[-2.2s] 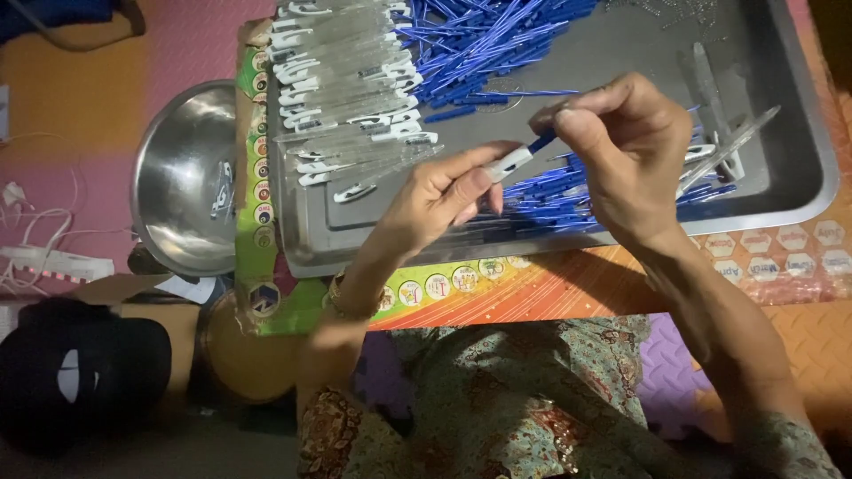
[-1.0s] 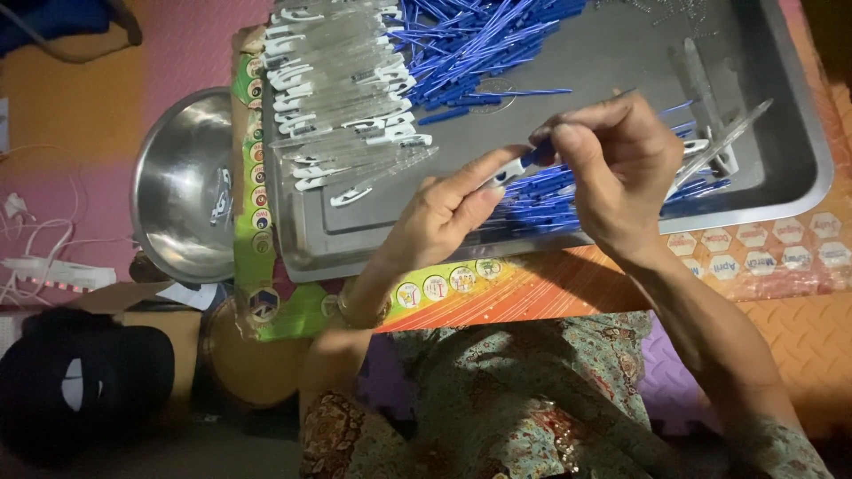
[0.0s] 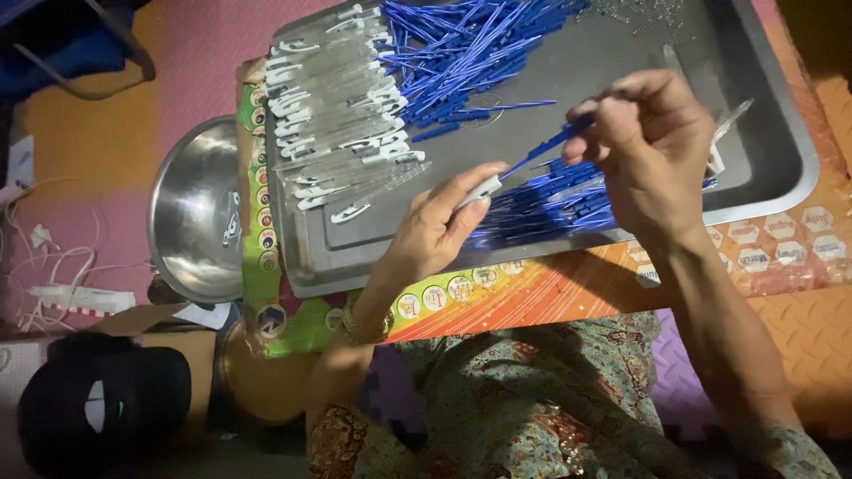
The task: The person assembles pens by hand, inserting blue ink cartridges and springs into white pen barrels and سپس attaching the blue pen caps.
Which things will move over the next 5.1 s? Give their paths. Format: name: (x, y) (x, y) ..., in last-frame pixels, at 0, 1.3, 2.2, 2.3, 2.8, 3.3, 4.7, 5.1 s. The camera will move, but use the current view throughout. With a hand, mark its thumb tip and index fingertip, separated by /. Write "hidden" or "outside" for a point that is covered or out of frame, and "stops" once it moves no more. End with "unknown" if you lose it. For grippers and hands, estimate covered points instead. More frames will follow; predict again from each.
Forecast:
clear pen barrel with white clip: (477, 194) (476, 197) (479, 198) (479, 196) (490, 190) (492, 186) (207, 263) hidden
blue pen cap plunger: (562, 136) (538, 166) (535, 172) (531, 176) hidden hidden hidden hidden
left hand: (485, 205)/(503, 167) (492, 212)/(502, 177) (491, 213)/(495, 183) (489, 212)/(493, 181) (498, 206)/(505, 179) (493, 202)/(503, 174) (221, 279)/(217, 269) (200, 223)/(175, 219)
right hand: (603, 106)/(610, 94) (556, 158)/(550, 140) (537, 174)/(544, 159) (537, 179)/(532, 159) (519, 192)/(519, 172) (518, 189)/(518, 166) (552, 127)/(547, 109) (548, 124)/(544, 102)

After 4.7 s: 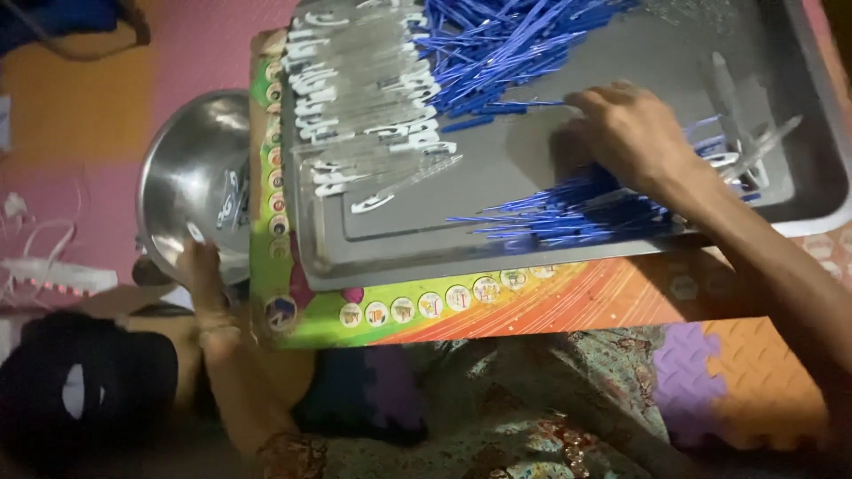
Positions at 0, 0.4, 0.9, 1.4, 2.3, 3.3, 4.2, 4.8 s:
blue ink cartridge: (539, 104) (551, 99) (519, 148) (475, 128) (518, 144) (522, 155) (531, 122) (584, 125)
small metal spring: hidden hidden hidden hidden (556, 154) (555, 166) (533, 165) (532, 175)
clear pen barrel with white clip: (406, 184) (406, 184) (406, 184) (406, 184) (406, 184) (406, 184) (431, 178) (440, 176)
left hand: (211, 254)/(207, 243) (196, 193)/(169, 187) (492, 154)/(501, 149) (444, 127)/(452, 117) (491, 153)/(520, 139) (484, 147)/(525, 146) (448, 165)/(448, 145) (422, 178)/(443, 169)
right hand: (572, 119)/(569, 100) (564, 116)/(562, 94) (545, 157)/(536, 146) (678, 40)/(669, 23) (565, 161)/(561, 153) (569, 175)/(565, 157) (537, 177)/(533, 164) (531, 188)/(532, 174)

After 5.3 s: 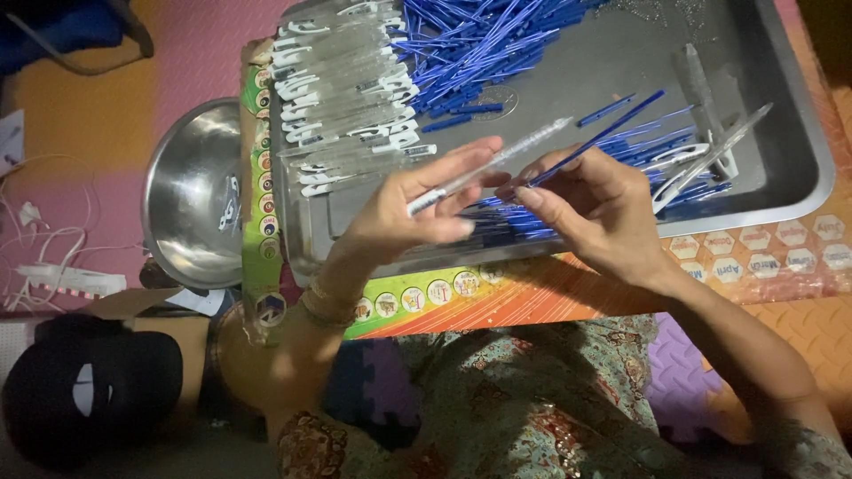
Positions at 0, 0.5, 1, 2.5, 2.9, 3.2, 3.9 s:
blue ink cartridge: (594, 140) (611, 113) (634, 113) hidden hidden hidden hidden
clear pen barrel with white clip: (490, 162) (467, 152) (511, 171) (497, 172) (505, 189) (511, 192) (503, 190)
blue pen cap plunger: (604, 110) (604, 110) (604, 110) (594, 112) (594, 135) (579, 146) (560, 164)
left hand: (470, 238)/(492, 160) (494, 177)/(485, 143) (514, 185)/(521, 159) (513, 195)/(515, 152) (521, 210)/(527, 164) (520, 214)/(525, 164) (515, 211)/(518, 175)
right hand: (519, 195)/(522, 176) (527, 174)/(534, 159) (544, 158)/(549, 148) (582, 137)/(595, 73) (597, 126)/(615, 106) (577, 142)/(600, 123) (554, 170)/(566, 152)

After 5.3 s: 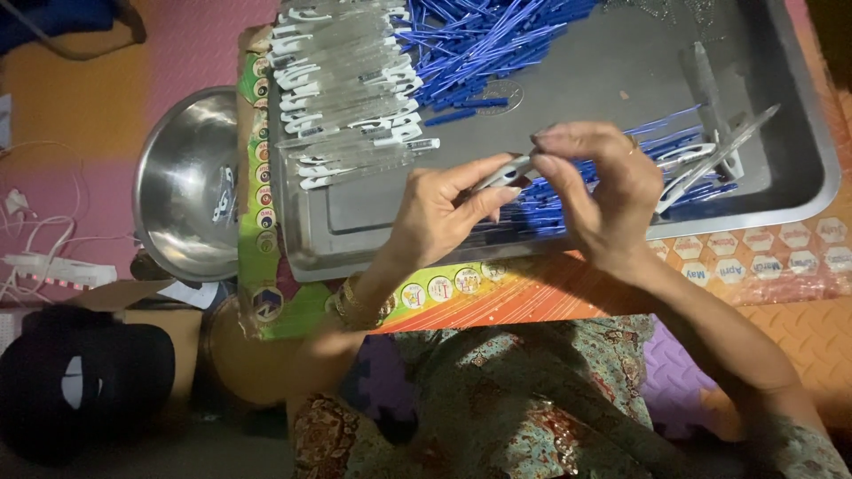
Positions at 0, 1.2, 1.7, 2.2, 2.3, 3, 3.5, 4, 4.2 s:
clear pen barrel with white clip: (501, 174) (499, 180) (167, 179) (223, 256) hidden hidden hidden hidden hidden
blue ink cartridge: hidden hidden hidden hidden hidden (842, 66) outside (738, 102) (697, 107)
small metal spring: hidden hidden hidden hidden hidden hidden hidden (585, 114) (566, 126)
left hand: (511, 194)/(518, 161) (505, 200)/(516, 170) (196, 186)/(191, 170) (225, 243)/(216, 240) (225, 234)/(195, 225) (622, 110)/(640, 86) (713, 38)/(711, 38) (584, 120)/(590, 107) (566, 137)/(573, 118)
right hand: (535, 157)/(540, 146) (534, 186)/(524, 153) (649, 123)/(644, 110) (700, 129)/(676, 129) (669, 124)/(668, 139) (844, 35)/(823, 10) outside (665, 111)/(659, 105) (627, 113)/(632, 106)

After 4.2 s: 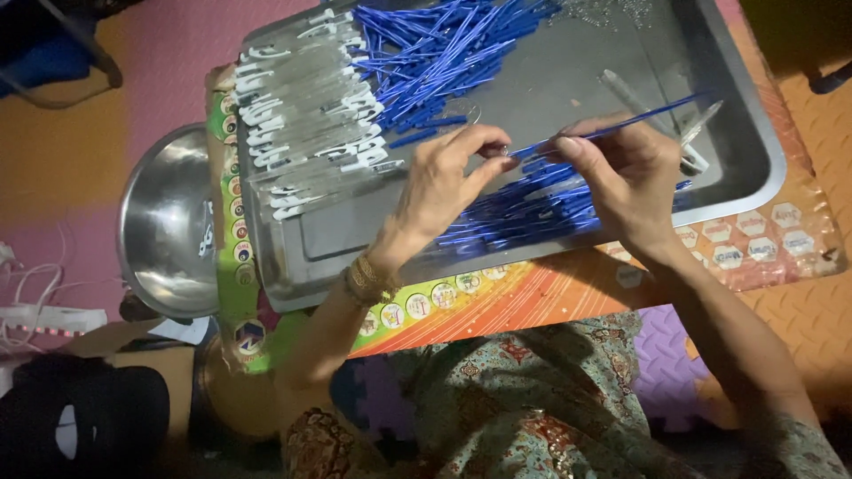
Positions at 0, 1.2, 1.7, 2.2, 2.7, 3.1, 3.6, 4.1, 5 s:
blue ink cartridge: (612, 128) (532, 121) (518, 130) (503, 131) (495, 137) (509, 133) (503, 157) (562, 151) (578, 147)
small metal spring: (506, 150) (489, 156) (468, 159) (460, 153) (465, 167) (467, 165) (451, 151) (467, 163) (475, 162)
left hand: (508, 160)/(510, 143) (475, 164)/(487, 153) (467, 164)/(463, 151) (453, 154)/(448, 145) (463, 172)/(463, 163) (462, 165)/(461, 163) (439, 151)/(440, 148) (444, 161)/(449, 154) (453, 168)/(457, 160)
right hand: (553, 137)/(558, 129) (488, 154)/(491, 166) (477, 164)/(483, 168) (480, 162)/(482, 171) (475, 170)/(477, 168) (479, 166)/(477, 165) (488, 164)/(486, 156) (520, 154)/(521, 148) (528, 154)/(527, 146)

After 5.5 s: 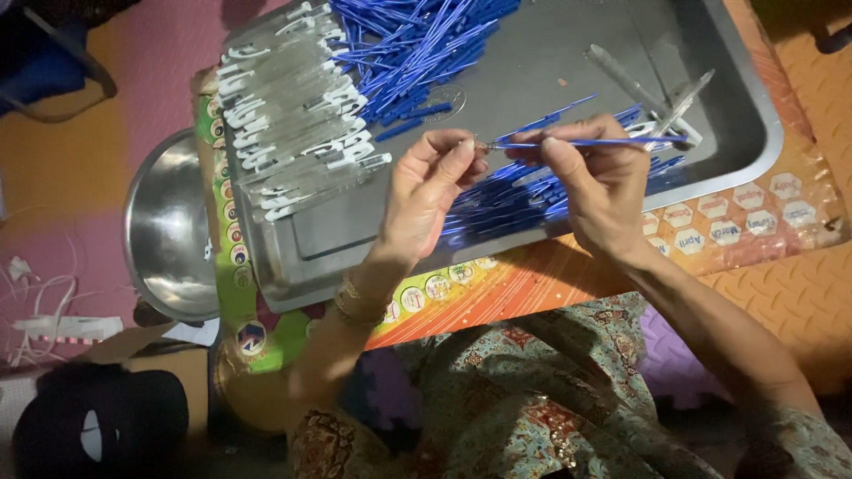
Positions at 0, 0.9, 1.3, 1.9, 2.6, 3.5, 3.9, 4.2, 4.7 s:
blue ink cartridge: (590, 142) outside (848, 185) (610, 122) hidden hidden hidden hidden hidden
small metal spring: (485, 145) (770, 151) (707, 161) hidden hidden hidden hidden hidden hidden
clear pen barrel with white clip: (676, 112) (692, 159) (662, 159) (505, 171) (413, 156) (446, 183) (443, 196) (438, 195) (428, 198)
blue pen cap plunger: hidden hidden hidden (516, 127) (508, 126) (508, 125) (512, 144) (503, 155) (488, 162)
left hand: (468, 155)/(472, 141) (670, 151)/(694, 150) (632, 171)/(666, 142) (515, 197)/(515, 145) (427, 173)/(440, 134) (455, 198)/(472, 153) (462, 216)/(472, 167) (454, 209)/(456, 171) (445, 211)/(450, 174)
right hand: (548, 143)/(545, 139) (835, 149)/(834, 153) (765, 163)/(788, 166) (542, 165)/(537, 149) (533, 117)/(520, 110) (499, 143)/(506, 120) (511, 142)/(508, 120) (499, 158)/(502, 141) (475, 165)/(486, 160)

